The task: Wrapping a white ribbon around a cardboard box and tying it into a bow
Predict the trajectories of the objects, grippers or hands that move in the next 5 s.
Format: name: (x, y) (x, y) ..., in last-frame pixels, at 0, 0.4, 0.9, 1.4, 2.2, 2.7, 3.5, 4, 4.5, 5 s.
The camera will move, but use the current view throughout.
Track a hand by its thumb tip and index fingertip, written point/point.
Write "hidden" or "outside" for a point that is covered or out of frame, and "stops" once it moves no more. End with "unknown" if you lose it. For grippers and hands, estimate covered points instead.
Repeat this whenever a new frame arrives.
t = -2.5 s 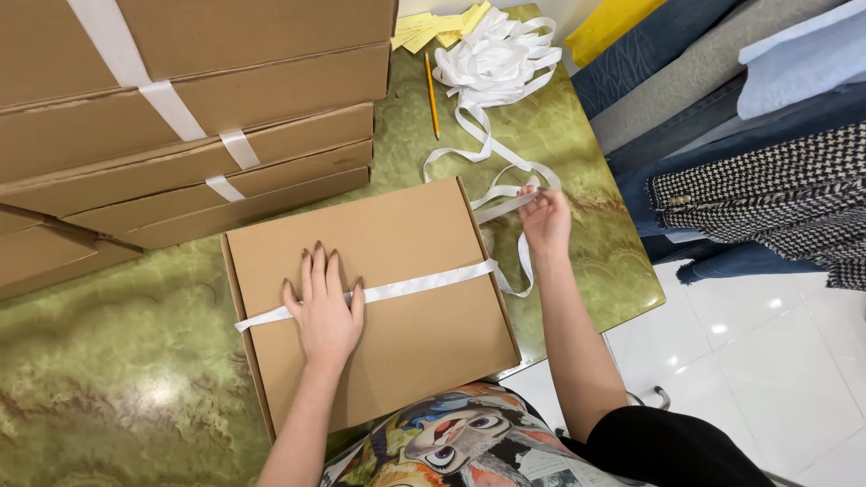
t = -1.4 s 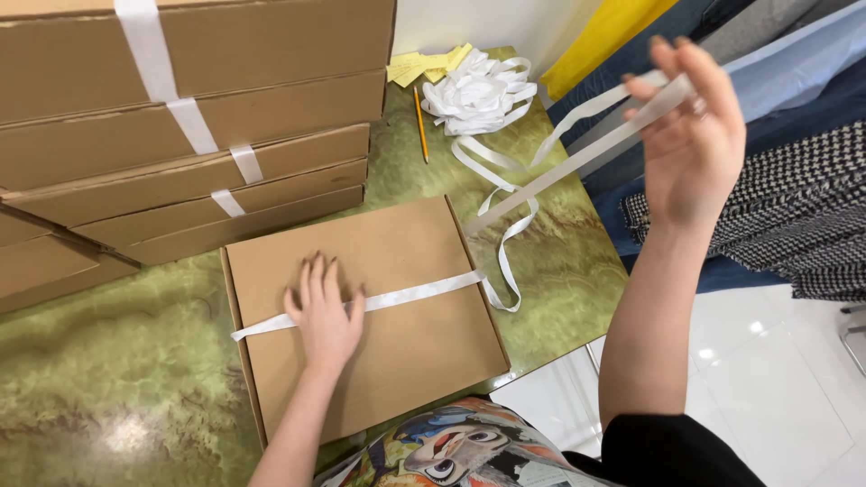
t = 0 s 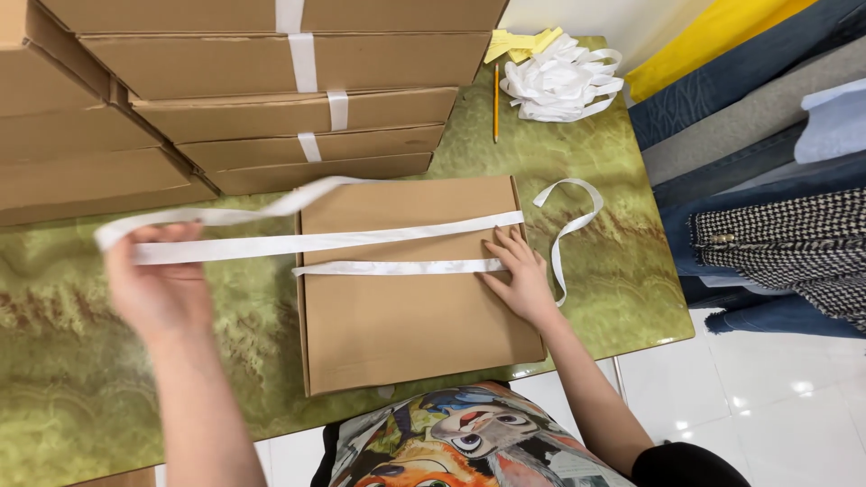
flat brown cardboard box: (419, 281) (419, 281) (419, 281) (419, 281) (422, 276) (429, 272) (434, 254) stops
long white ribbon strip: (413, 234) (397, 244) (396, 258) (392, 256) (392, 254) (396, 254) (396, 248) (393, 250) (394, 257) (405, 256)
left hand: (131, 236)/(151, 239) outside (191, 302)/(148, 318) (346, 260)/(319, 232) (334, 250)/(316, 225) (331, 251)/(319, 225) (320, 260)/(312, 222) (310, 260)/(301, 236) stops
right hand: (481, 275)/(486, 245) (487, 264)/(496, 263) (491, 276)/(497, 266) (468, 295)/(474, 302) (505, 295)/(515, 304) (528, 298)/(539, 309) (565, 259)/(580, 278) (560, 246)/(577, 267) (580, 227)/(593, 249) (600, 213)/(603, 232)

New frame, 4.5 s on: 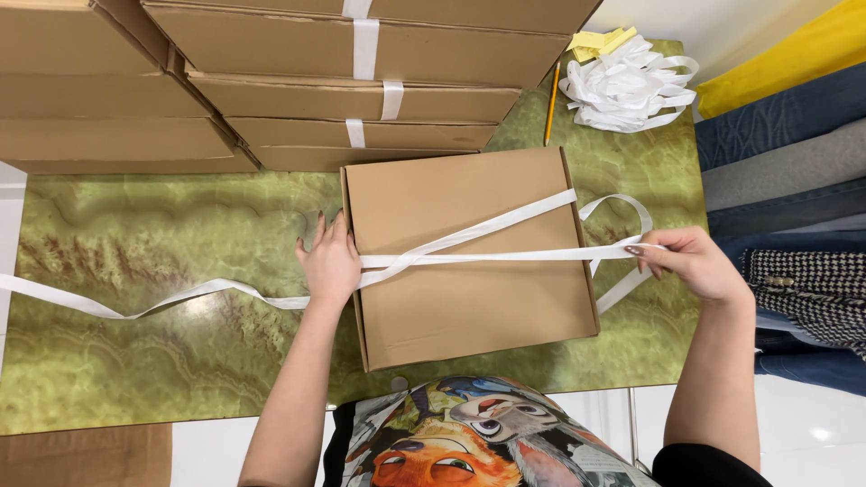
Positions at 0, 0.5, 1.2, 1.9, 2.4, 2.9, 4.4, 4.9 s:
left hand: (346, 238)/(341, 215) (347, 238)/(343, 213) (358, 270)/(345, 291) (346, 286)/(345, 296) (343, 277)/(341, 291) (340, 272)/(339, 285) (365, 321)/(366, 336) (387, 347)/(388, 364)
right hand: (638, 249)/(649, 275) (659, 236)/(659, 256) (618, 234)/(626, 227) (537, 254)/(540, 247) (532, 261)/(542, 249) (552, 252)/(552, 251) (634, 22)/(640, 18) (468, 291)/(466, 301)

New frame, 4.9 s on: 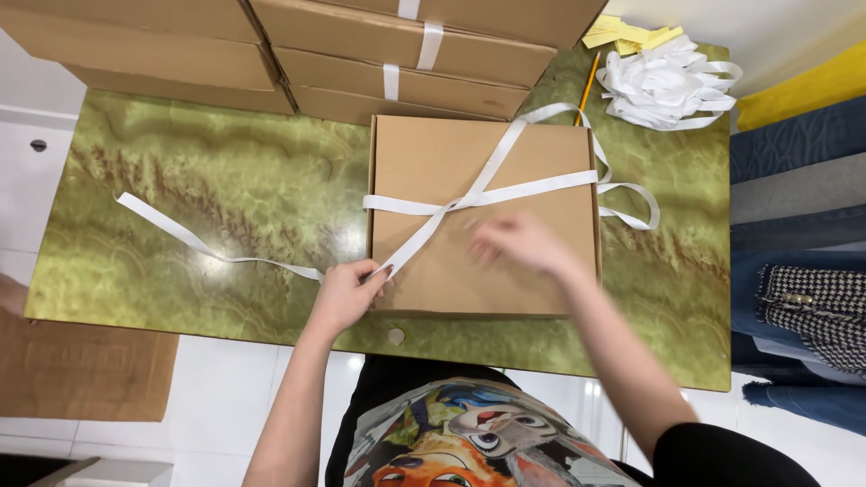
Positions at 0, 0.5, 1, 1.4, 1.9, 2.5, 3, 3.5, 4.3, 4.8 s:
flat brown cardboard box: (484, 216) (484, 216) (484, 216) (484, 216) (484, 216) (482, 219) (473, 213) (475, 249) (471, 296) (469, 290)
long white ribbon strip: (453, 206) (465, 206) (487, 195) (480, 190) (488, 190) (490, 219) (486, 217) (489, 254) (491, 283) (487, 281)
left hand: (389, 275)/(388, 291) (430, 310)/(428, 326) (370, 368)/(364, 385) (353, 384)/(354, 367) (412, 349)/(404, 349) (388, 164)/(382, 156) (384, 134)/(374, 117) (383, 185)/(362, 188) (384, 335)/(351, 347) (438, 264)/(431, 247)
right hand: (474, 233)/(472, 245) (429, 241)/(425, 249) (479, 234)/(469, 241) (479, 235)/(469, 242) (479, 236)/(469, 245) (487, 277)/(486, 284) (490, 289)/(495, 285) (534, 313)/(525, 317) (562, 279)/(558, 287) (557, 281)/(550, 285)

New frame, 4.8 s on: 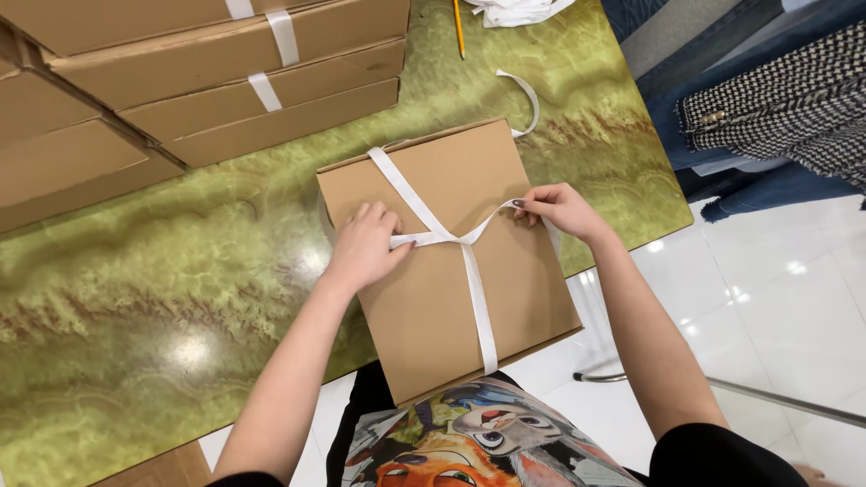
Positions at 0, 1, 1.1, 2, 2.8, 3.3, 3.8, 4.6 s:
flat brown cardboard box: (448, 258) (448, 258) (448, 258) (448, 258) (471, 247) (468, 246) (460, 244) (461, 232)
long white ribbon strip: (459, 239) (463, 227) (462, 225) (450, 208) (455, 163) (454, 152) (453, 140) (472, 138)
left hand: (408, 248)/(394, 236) (273, 290)/(262, 310) (244, 296)/(222, 329) (394, 249)/(387, 225) (417, 216)/(410, 216) (409, 143)/(403, 127) (384, 131)/(381, 136) (373, 122)/(366, 134)
right hand: (518, 208)/(514, 215) (561, 202)/(563, 214) (560, 197)/(572, 215) (574, 206)/(590, 227) (538, 281)/(593, 284) (532, 282)/(582, 287) (539, 279)/(590, 283) (591, 303)/(647, 285)

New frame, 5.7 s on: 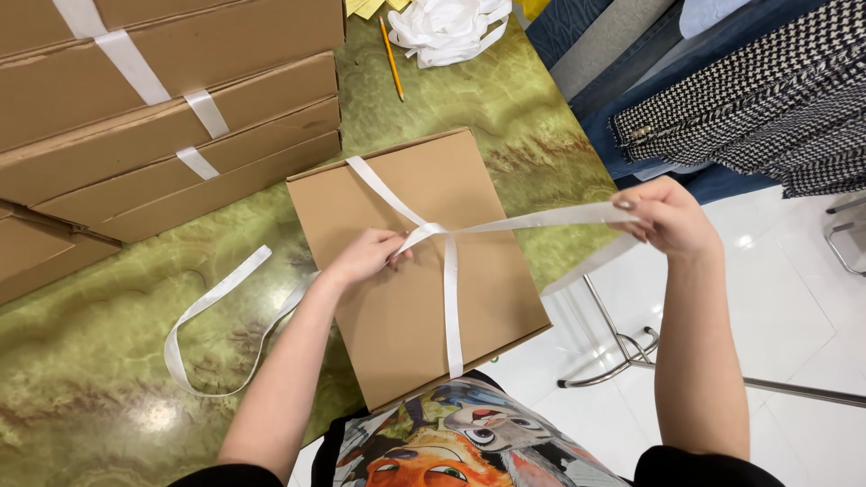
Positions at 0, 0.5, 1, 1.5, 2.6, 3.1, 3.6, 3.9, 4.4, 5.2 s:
long white ribbon strip: (433, 229) (424, 229) (418, 237) (421, 232) (406, 238) stops
left hand: (407, 233)/(409, 261) (383, 264)/(381, 273) (378, 272)/(376, 280) (339, 274)/(338, 277) (306, 273)/(305, 282) (309, 269)/(300, 272) (296, 264)/(282, 271) (297, 264)/(295, 274) (325, 266)/(331, 275) (322, 257)/(334, 286)
right hand: (622, 207)/(620, 218) (591, 150)/(596, 157) (436, 249)/(435, 230) (461, 236)/(464, 240) (512, 201)/(515, 203) (498, 209)/(504, 209) (513, 202)/(515, 206) (518, 207)/(518, 209) (498, 215)/(497, 215) (491, 200)/(496, 211)

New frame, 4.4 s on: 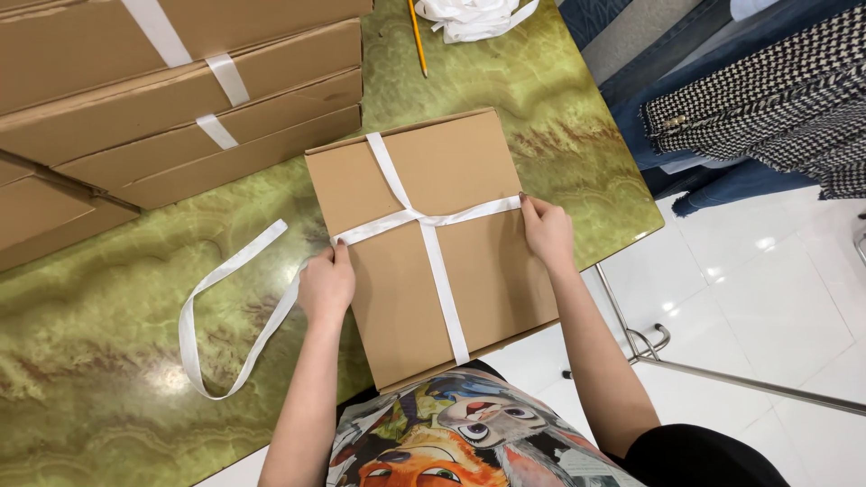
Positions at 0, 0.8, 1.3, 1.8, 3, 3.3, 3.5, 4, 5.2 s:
flat brown cardboard box: (434, 249) (437, 248) (435, 248) (433, 243) (471, 233) (453, 232) stops
long white ribbon strip: (419, 218) (424, 218) (423, 217) (428, 213) (432, 235) (425, 236) (426, 237) (424, 242) (410, 222)
left hand: (344, 245)/(349, 254) (340, 235)/(351, 265) (347, 219)/(344, 251) (351, 208)/(342, 242) (361, 270)/(342, 232) (367, 275)/(345, 240) (357, 266)/(340, 236) (373, 247)/(348, 219) (324, 229)/(332, 206)
right hand: (522, 202)/(520, 202) (515, 186)/(518, 198) (496, 177)/(509, 194) (510, 160)/(516, 177) (593, 242)/(591, 208) (567, 245)/(573, 216) (574, 237)/(579, 208) (605, 198)/(601, 163) (388, 190)/(373, 167)

